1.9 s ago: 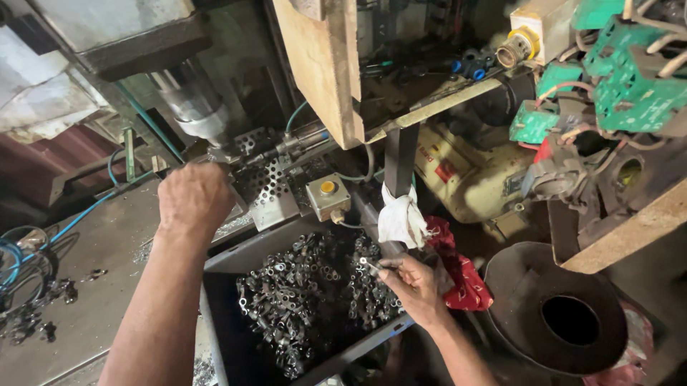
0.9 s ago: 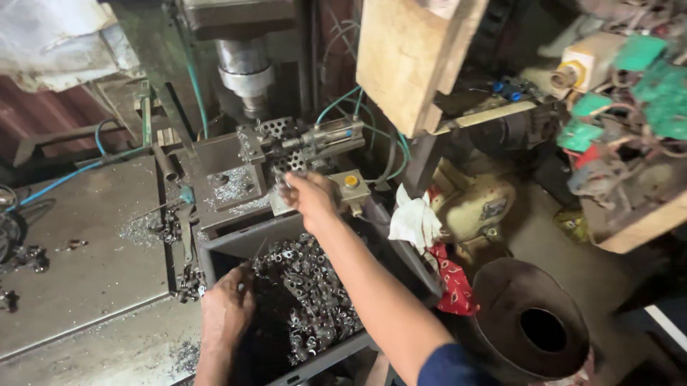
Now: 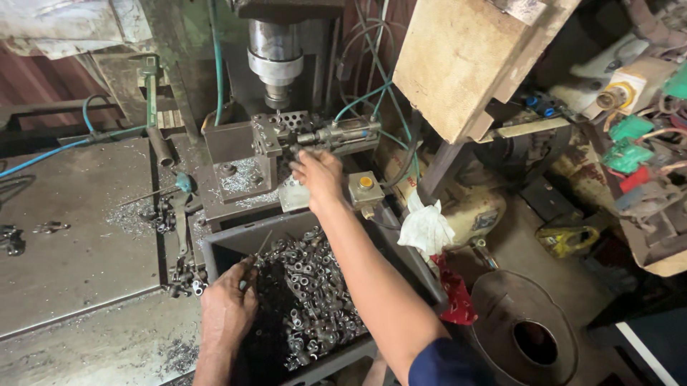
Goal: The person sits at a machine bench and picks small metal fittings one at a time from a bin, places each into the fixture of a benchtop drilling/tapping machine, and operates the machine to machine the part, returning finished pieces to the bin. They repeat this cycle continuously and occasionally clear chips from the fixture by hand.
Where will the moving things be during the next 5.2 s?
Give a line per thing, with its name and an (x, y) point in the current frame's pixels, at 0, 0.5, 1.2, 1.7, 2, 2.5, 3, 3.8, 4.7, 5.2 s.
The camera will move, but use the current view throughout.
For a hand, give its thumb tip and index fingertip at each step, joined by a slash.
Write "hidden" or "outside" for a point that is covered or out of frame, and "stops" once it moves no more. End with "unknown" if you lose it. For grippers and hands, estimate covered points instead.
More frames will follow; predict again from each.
thin metal pick with dark handle: (257, 257) (255, 256) (196, 284) (169, 279) (176, 301) (160, 329) (303, 324) (279, 321) (269, 152) (228, 233)
small metal ring fitting: (297, 157) (289, 140) (289, 140) (289, 140) (289, 140) (289, 140) (289, 140) (289, 140) hidden hidden
small metal ring fitting: hidden hidden hidden hidden (182, 307) (177, 315) (322, 319) (375, 276) (357, 288) (363, 292)
left hand: (252, 275)/(250, 260) (248, 282)/(249, 258) (203, 282)/(202, 270) (168, 295)/(170, 280) (178, 326)/(183, 310) (180, 322)/(176, 314) (317, 346)/(315, 318) (279, 329)/(280, 301) (256, 161)/(254, 162) (241, 232)/(237, 223)
right hand: (301, 153)/(302, 152) (306, 183)/(308, 162) (371, 251)/(382, 217) (381, 289)/(386, 272) (381, 289)/(385, 273) (373, 291)/(375, 274) (329, 315)/(320, 304) (383, 273)/(373, 269) (342, 307)/(345, 292) (347, 302)/(348, 287)

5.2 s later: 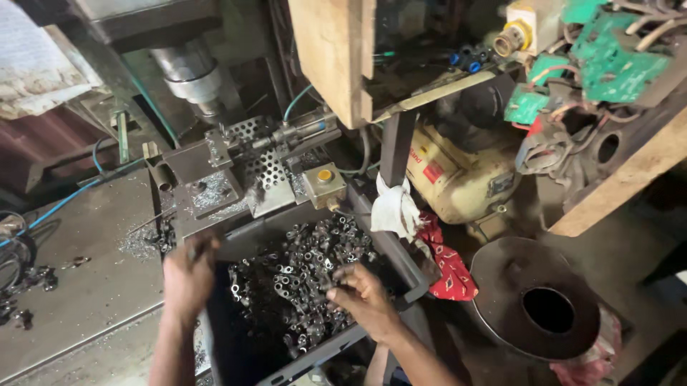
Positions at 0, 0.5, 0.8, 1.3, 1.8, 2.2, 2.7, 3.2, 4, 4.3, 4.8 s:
thin metal pick with dark handle: (206, 244) (236, 267) (237, 264) (237, 265) (234, 265) (234, 261) (157, 349) (174, 309) (303, 304) (309, 283) (263, 301)
small metal ring fitting: (337, 282) (267, 195) (256, 155) (248, 145) stops
small metal ring fitting: hidden hidden hidden hidden hidden hidden hidden (190, 320) (329, 295) (334, 293) (360, 260)
left hand: (217, 242)/(215, 234) (232, 281)/(233, 269) (233, 281)/(233, 269) (233, 284)/(234, 269) (232, 284)/(233, 265) (232, 281)/(232, 263) (170, 347)/(166, 340) (186, 316)/(188, 325) (314, 305)/(311, 293) (323, 302)/(318, 293) (267, 312)/(260, 291)
right hand: (330, 292)/(331, 278) (281, 192)/(283, 186) (266, 149)/(269, 151) (260, 143)/(261, 145) (319, 182)/(323, 164) (272, 257)/(277, 197) (323, 314)/(322, 290) (321, 315)/(324, 293) (334, 305)/(326, 281) (339, 297)/(332, 284) (364, 270)/(360, 255)

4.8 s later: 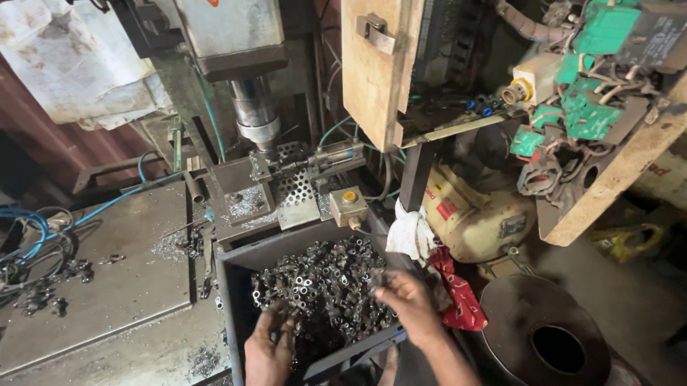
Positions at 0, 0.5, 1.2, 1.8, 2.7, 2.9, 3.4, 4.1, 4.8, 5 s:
thin metal pick with dark handle: (282, 311) (256, 190) (253, 208) (252, 269) (254, 265) (250, 261) (216, 288) (201, 285) (292, 316) (327, 293)
small metal ring fitting: (377, 279) (396, 270) (395, 278) (304, 200) (283, 167) stops
small metal ring fitting: hidden hidden hidden hidden hidden hidden hidden (208, 294) (318, 307) (337, 295)
left hand: (285, 322)/(281, 301) (256, 196)/(257, 193) (257, 209)/(263, 204) (251, 281)/(248, 272) (253, 277)/(248, 267) (253, 280)/(249, 264) (227, 289)/(226, 278) (201, 303)/(208, 290) (294, 321)/(289, 306) (326, 331)/(328, 304)
right hand: (379, 291)/(376, 276) (400, 285)/(400, 272) (400, 288)/(401, 278) (311, 200)/(310, 196) (339, 202)/(343, 187) (346, 205)/(352, 193) (346, 309)/(348, 285) (345, 319)/(348, 297) (328, 308)/(324, 295) (341, 300)/(336, 292)

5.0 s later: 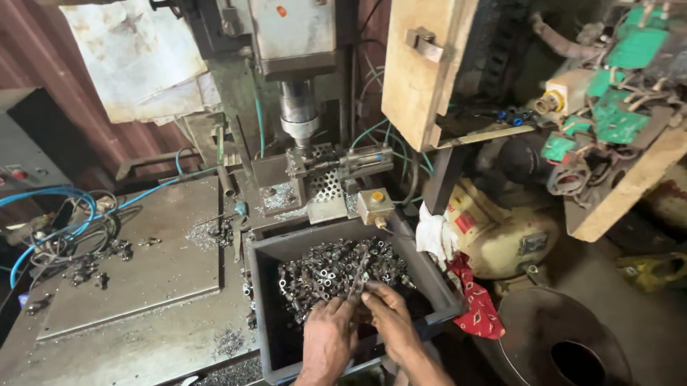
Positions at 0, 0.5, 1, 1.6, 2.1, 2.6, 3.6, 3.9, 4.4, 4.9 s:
thin metal pick with dark handle: (352, 287) (293, 307) (294, 314) (286, 208) (297, 189) (288, 270) (288, 265) (288, 263) (222, 323) (246, 287)
small metal ring fitting: (362, 289) (422, 262) (426, 266) (421, 265) (417, 278) (387, 249) (317, 168) stops
left hand: (349, 323)/(353, 297) (292, 321)/(295, 299) (292, 325)/(294, 306) (289, 211)/(290, 204) (299, 194)/(303, 192) (283, 282)/(283, 271) (285, 276)/(283, 266) (284, 275)/(284, 264) (230, 320)/(230, 311) (245, 296)/(249, 299)
right hand: (364, 297)/(358, 289) (417, 275)/(423, 259) (422, 280)/(427, 264) (424, 281)/(425, 272) (418, 287)/(418, 278) (397, 256)/(395, 250) (333, 191)/(333, 180) (377, 204)/(383, 194) (383, 289)/(389, 264) (388, 300)/(393, 283)

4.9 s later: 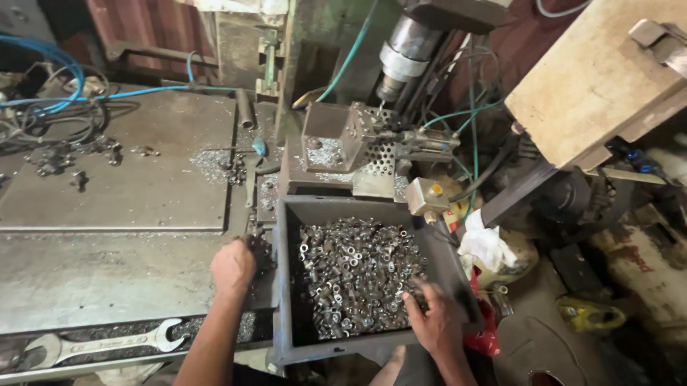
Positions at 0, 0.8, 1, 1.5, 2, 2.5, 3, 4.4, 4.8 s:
thin metal pick with dark handle: (246, 234) (344, 274) (364, 282) (308, 277) (320, 283) (325, 209) (362, 141) (313, 234) (315, 232)
small metal ring fitting: (253, 244) (381, 285) (406, 296) (424, 289) (430, 287) (446, 283) (447, 283) (386, 164) (381, 168)
left hand: (243, 243)/(244, 246) (361, 276)/(358, 281) (380, 286)/(375, 292) (308, 290)/(317, 270) (314, 297)/(321, 270) (327, 215)/(328, 206) (349, 143)/(341, 146) (303, 253)/(308, 233) (306, 250)/(310, 233)
right hand: (405, 296)/(414, 280) (385, 302)/(396, 274) (388, 305)/(397, 282) (399, 299)/(403, 279) (425, 288)/(427, 279) (436, 290)/(440, 283) (433, 297)/(435, 288) (382, 164)/(381, 164) (381, 171)/(379, 168)

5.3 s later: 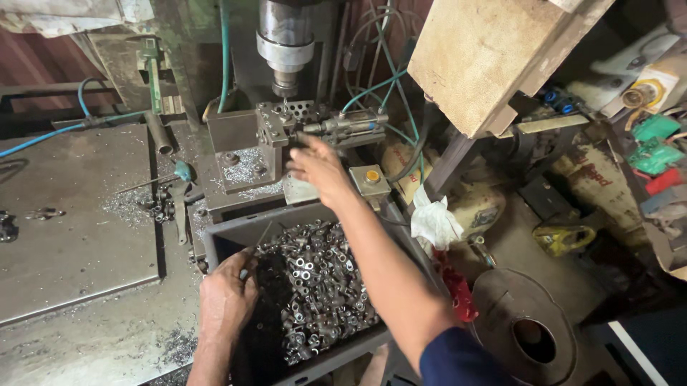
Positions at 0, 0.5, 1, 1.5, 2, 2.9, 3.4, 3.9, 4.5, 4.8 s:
thin metal pick with dark handle: (257, 249) (251, 243) (150, 329) (180, 311) (256, 328) (251, 300) (249, 298) (240, 199) (269, 140) (248, 202)
small metal ring fitting: hidden hidden (183, 336) (192, 321) (295, 309) (414, 247) (400, 248) (407, 248) (407, 253) (413, 251)
left hand: (247, 271)/(249, 252) (245, 266)/(246, 245) (165, 333)/(158, 327) (187, 332)/(184, 314) (281, 316)/(284, 306) (247, 314)/(251, 290) (249, 313)/(251, 289) (251, 197)/(250, 188) (259, 151)/(255, 150) (260, 203)/(262, 194)
right hand: (294, 154)/(297, 138) (360, 187)/(368, 164) (391, 267)/(399, 243) (393, 268)/(397, 251) (323, 312)/(316, 285) (407, 259)/(419, 241) (401, 262)/(406, 247) (412, 260)/(415, 255) (414, 266)/(416, 259) (417, 259)/(418, 252)

